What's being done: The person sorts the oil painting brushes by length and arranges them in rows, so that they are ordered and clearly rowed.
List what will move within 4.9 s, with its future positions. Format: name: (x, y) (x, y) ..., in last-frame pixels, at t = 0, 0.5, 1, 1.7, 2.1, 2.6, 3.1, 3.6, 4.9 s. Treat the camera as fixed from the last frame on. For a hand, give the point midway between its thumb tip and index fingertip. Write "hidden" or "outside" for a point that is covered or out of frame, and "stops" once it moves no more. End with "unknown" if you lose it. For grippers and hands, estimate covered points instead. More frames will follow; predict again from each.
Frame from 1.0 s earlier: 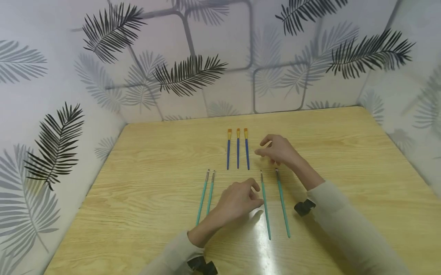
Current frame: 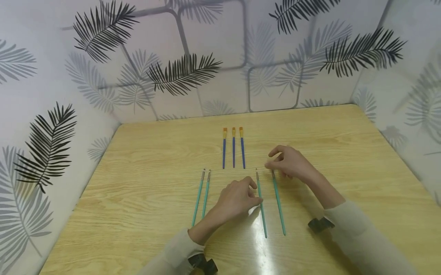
right hand: (265, 160) (271, 170) (274, 180) (274, 187) (274, 192) (277, 192) (277, 192) (277, 192) (272, 182)

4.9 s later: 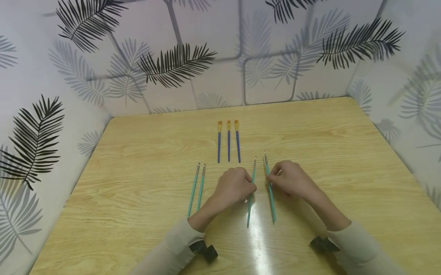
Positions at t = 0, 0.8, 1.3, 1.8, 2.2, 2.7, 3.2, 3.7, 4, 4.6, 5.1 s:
thin teal paintbrush: (252, 190) (234, 189) (223, 189) (216, 192) (212, 193) (209, 196) stops
teal flat-tip paintbrush: (270, 188) (264, 188) (253, 190) (242, 192) (237, 192) (232, 194) (225, 197) stops
left hand: (246, 186) (234, 181) (223, 181) (217, 186) (213, 186) (210, 187) (209, 190) (210, 192) (211, 192) (209, 193) (207, 191)
right hand: (267, 176) (260, 177) (250, 178) (240, 181) (236, 182) (231, 184) (225, 188) stops

